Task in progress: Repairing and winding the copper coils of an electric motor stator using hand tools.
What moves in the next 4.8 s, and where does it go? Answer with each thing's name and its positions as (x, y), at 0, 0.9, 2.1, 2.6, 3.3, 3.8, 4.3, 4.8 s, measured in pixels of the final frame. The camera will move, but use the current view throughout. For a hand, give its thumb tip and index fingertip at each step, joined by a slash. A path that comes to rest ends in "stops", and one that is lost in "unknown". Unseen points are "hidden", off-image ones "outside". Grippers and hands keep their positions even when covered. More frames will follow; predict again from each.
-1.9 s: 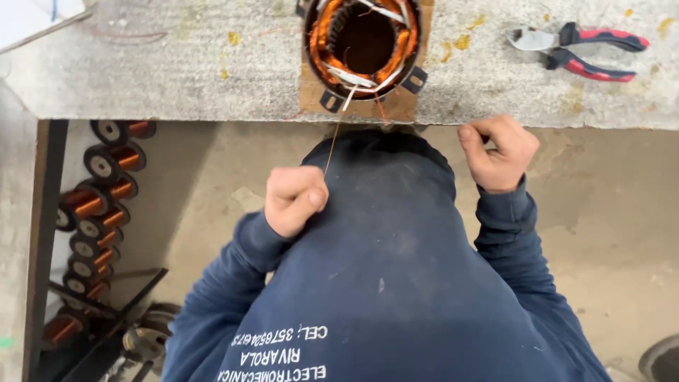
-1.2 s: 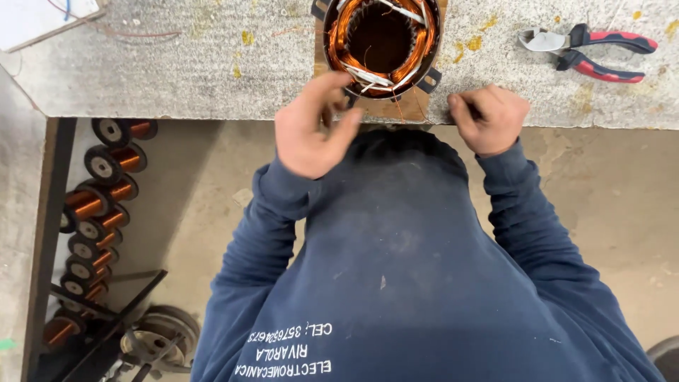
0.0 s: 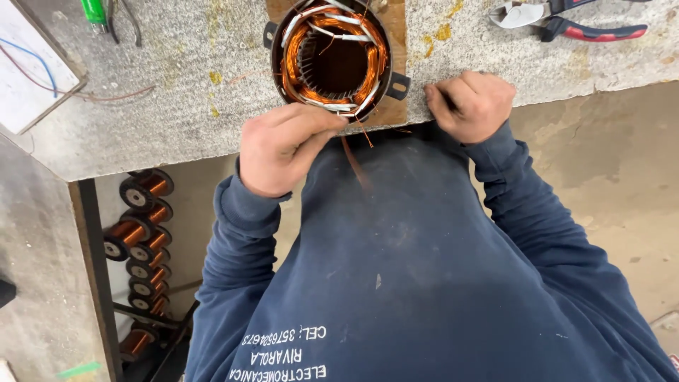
copper lead wire with white sleeve: (343, 123) (351, 73) (361, 70) (347, 83) (362, 81) (354, 91) (360, 98) (367, 86)
left hand: (334, 128)/(337, 119) (340, 76)/(339, 72) (336, 105)/(330, 70) (327, 120)/(316, 78) (342, 89)/(332, 79) (311, 98)/(312, 88) (331, 101)/(327, 95) (336, 89)/(330, 83)
right hand: (428, 85)/(440, 91) (423, 79)/(433, 83) (373, 52)/(371, 38) (409, 55)/(414, 51) (432, 67)/(438, 64) (429, 72)/(433, 68) stops

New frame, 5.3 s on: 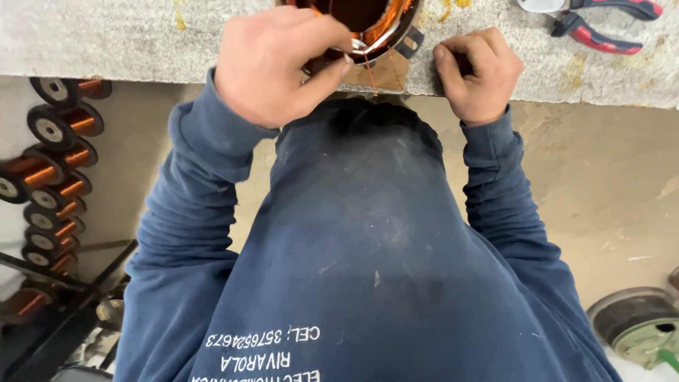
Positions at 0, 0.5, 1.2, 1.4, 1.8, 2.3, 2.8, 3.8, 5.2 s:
copper lead wire with white sleeve: (360, 48) (362, 54) (379, 17) (382, 27) (388, 45) (396, 69) (403, 67) (403, 67) hidden
left hand: (341, 57)/(341, 50) (344, 66)/(335, 46) (374, 38)/(370, 62) (388, 32)/(382, 58) (388, 37)/(403, 61) (391, 101)/(376, 108) (124, 155)/(134, 158) (233, 369)/(242, 261) (403, 235)/(394, 215)
right hand: (445, 49)/(448, 46) (453, 48)/(457, 48) (377, 60)/(383, 49) (377, 51)/(384, 45) (382, 53)/(383, 46) (389, 63)/(396, 53) (503, 50)/(503, 45) (549, 12)/(550, 17) (414, 93)/(417, 92)

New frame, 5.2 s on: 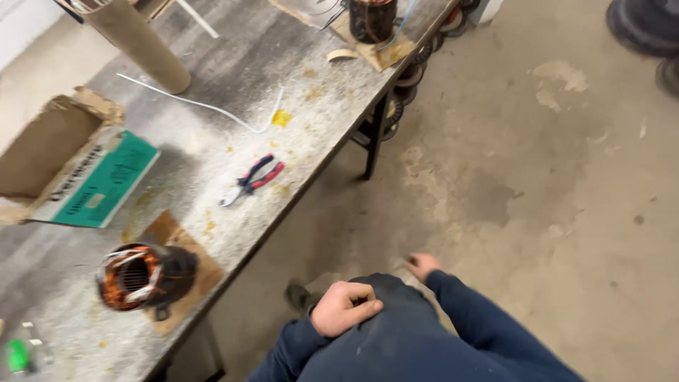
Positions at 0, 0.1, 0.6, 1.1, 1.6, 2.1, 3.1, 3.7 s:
knife with dark handle: hidden hidden outside outside outside (204, 87) outside outside
left hand: (376, 306)/(368, 308) (365, 314)/(356, 314) (357, 306)/(356, 291) (303, 222)/(296, 199) (269, 166)/(232, 169) (309, 163)/(273, 160) (314, 319)/(299, 335) outside
right hand: (402, 267)/(405, 264) (432, 280)/(436, 279) (414, 300)/(416, 296) (425, 279)/(422, 277) (517, 86)/(516, 89) (414, 145)/(416, 148) (308, 322)/(318, 317) outside

